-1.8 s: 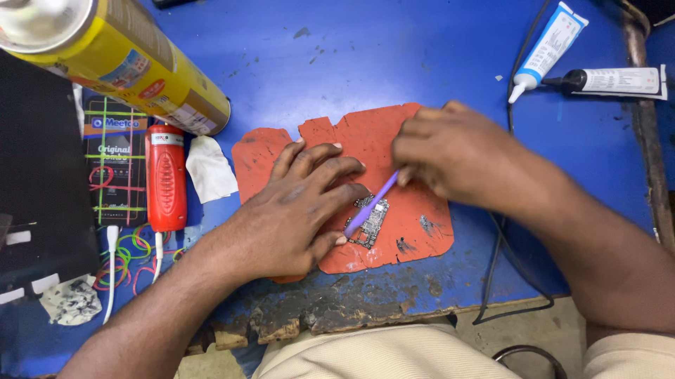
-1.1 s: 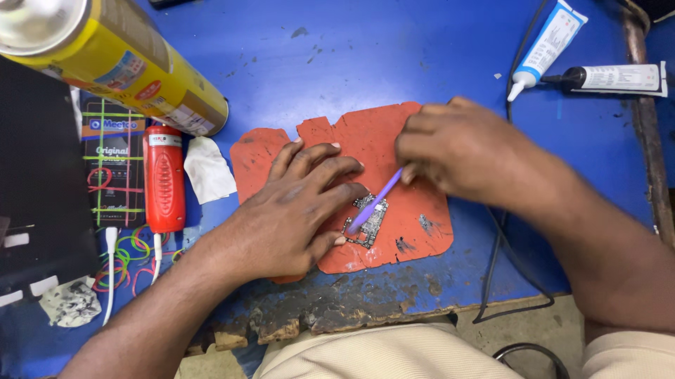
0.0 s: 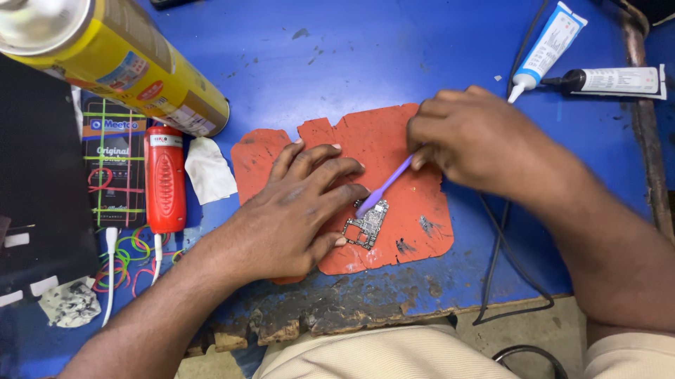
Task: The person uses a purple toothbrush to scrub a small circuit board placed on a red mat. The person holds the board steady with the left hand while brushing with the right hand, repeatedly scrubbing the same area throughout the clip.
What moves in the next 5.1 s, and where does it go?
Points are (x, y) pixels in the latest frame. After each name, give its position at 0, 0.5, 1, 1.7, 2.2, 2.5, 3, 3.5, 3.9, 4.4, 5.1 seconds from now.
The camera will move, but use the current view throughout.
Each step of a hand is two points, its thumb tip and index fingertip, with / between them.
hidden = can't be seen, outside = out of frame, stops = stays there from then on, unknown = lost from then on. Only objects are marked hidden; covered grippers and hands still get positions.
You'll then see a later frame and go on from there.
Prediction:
purple toothbrush: (407, 162) (397, 175) (406, 164) (398, 173) (408, 163) (405, 164) (398, 176) (415, 156) (417, 156) (401, 184) (405, 187)
right hand: (413, 166)/(412, 154) (419, 172)/(414, 167) (420, 165)/(416, 158) (421, 166)/(416, 163) (415, 168)/(416, 161) (421, 168)/(418, 162) (432, 171)/(422, 165) (423, 161)/(422, 151) (419, 159)/(420, 148) (430, 179)/(423, 167) (425, 185)/(420, 176)

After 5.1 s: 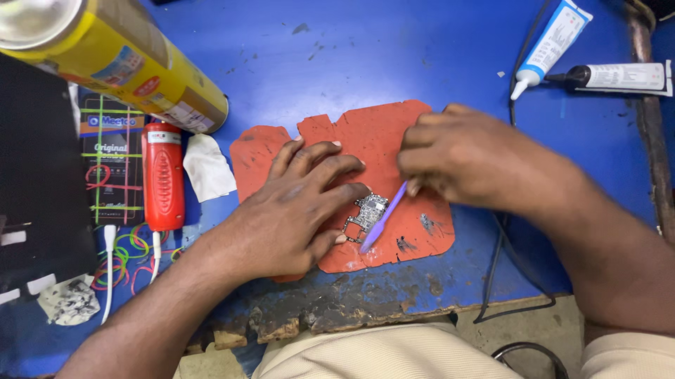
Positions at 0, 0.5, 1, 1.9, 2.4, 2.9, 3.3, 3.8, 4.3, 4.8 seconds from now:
purple toothbrush: (405, 185) (421, 152) (397, 175) (398, 173) (412, 155) (395, 181) (400, 176) (412, 159) (398, 178) (416, 156)
left hand: (332, 237)/(364, 191) (330, 235)/(362, 189) (332, 238)/(363, 191) (332, 238)/(368, 174) (331, 237)/(364, 185) stops
right hand: (424, 184)/(419, 174) (425, 154)/(421, 143) (428, 169)/(416, 161) (430, 166)/(419, 160) (422, 160)/(421, 151) (420, 171)/(414, 165) (430, 173)/(420, 169) (430, 158)/(420, 155) (433, 171)/(421, 164) (427, 155)/(423, 145)

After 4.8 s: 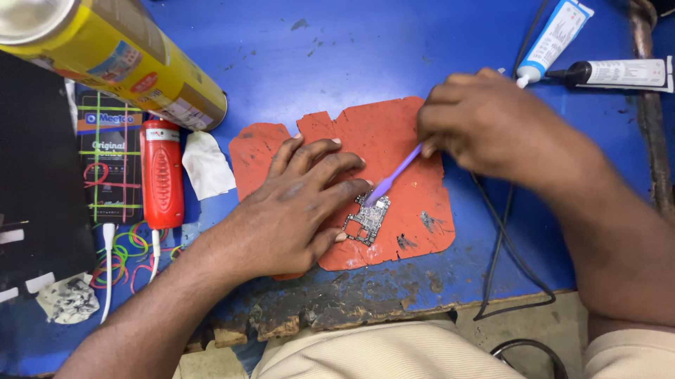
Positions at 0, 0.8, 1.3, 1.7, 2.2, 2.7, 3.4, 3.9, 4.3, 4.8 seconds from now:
purple toothbrush: (417, 152) (402, 177) (420, 155) (408, 176) (408, 185) (421, 165) (403, 166) (307, 235) (307, 194) (304, 190)
left hand: (331, 235)/(363, 185) (331, 237)/(365, 187) (329, 236)/(365, 188) (336, 234)/(367, 190) (331, 239)/(366, 191) (332, 240)/(365, 192) (340, 243)/(367, 181) (332, 227)/(332, 219) (311, 205)/(316, 203) (313, 200)/(320, 190)
right hand: (428, 150)/(423, 140) (432, 168)/(425, 160) (429, 152)/(421, 145) (439, 177)/(420, 171) (438, 189)/(428, 178) (431, 163)/(418, 155) (424, 156)/(425, 143) (390, 153)/(397, 130) (412, 140)/(402, 133) (410, 149)/(393, 148)

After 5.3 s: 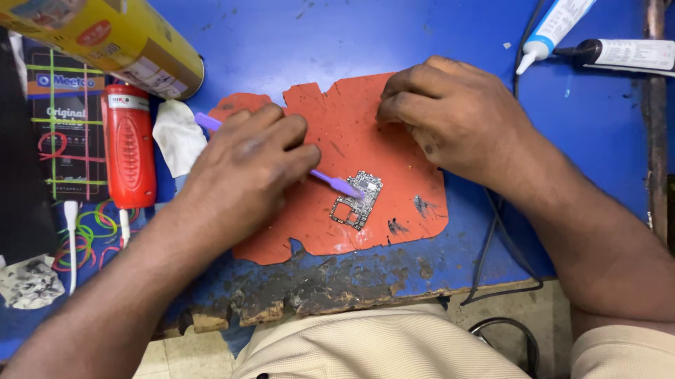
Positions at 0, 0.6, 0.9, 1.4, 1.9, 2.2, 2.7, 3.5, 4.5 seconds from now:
purple toothbrush: (281, 157) (305, 168) (294, 159) (311, 166) (309, 160) (314, 160) (296, 159) (287, 151) (311, 180)
left hand: (301, 174)/(305, 170) (322, 180)/(321, 173) (309, 171)/(314, 166) (327, 182)/(326, 175) (328, 175)/(326, 167) (326, 177)/(325, 171) (315, 172)/(324, 160) (303, 172)/(311, 165) (327, 195)/(330, 188)

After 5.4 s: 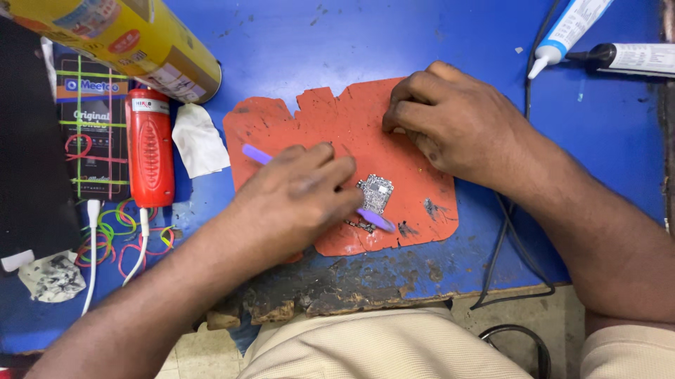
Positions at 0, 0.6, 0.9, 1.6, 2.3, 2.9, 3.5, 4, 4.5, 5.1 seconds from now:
purple toothbrush: (319, 189) (323, 187) (323, 182) (305, 159) (312, 161) (309, 163) (314, 166) (306, 162) (319, 177) (309, 171)
left hand: (334, 208)/(339, 201) (332, 206)/(340, 197) (334, 202)/(345, 188) (323, 179)/(332, 166) (329, 181)/(337, 170) (334, 187)/(336, 172) (338, 188)/(339, 176) (325, 182)/(336, 169) (323, 198)/(336, 184) (325, 190)/(333, 181)

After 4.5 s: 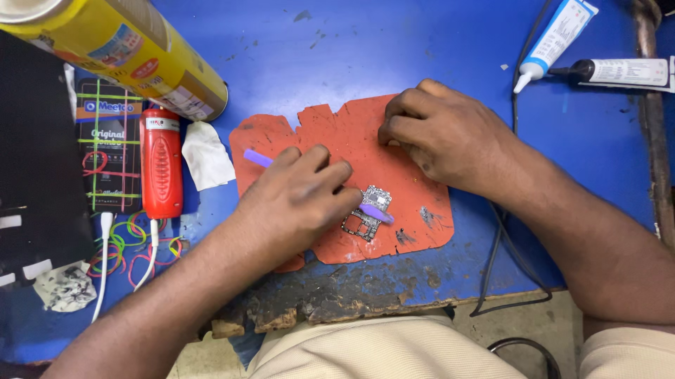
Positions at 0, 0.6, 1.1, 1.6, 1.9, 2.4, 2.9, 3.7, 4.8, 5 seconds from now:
purple toothbrush: (320, 187) (310, 181) (308, 176) (322, 178) (324, 179) (310, 171) (308, 166) (324, 186) (298, 167) (317, 185)
left hand: (324, 207)/(336, 194) (325, 199)/(334, 191) (325, 197)/(334, 186) (337, 197)/(341, 189) (335, 196)/(342, 189) (329, 188)/(339, 174) (329, 189)/(334, 178) (334, 206)/(344, 196) (315, 187)/(320, 180) (328, 202)/(336, 193)

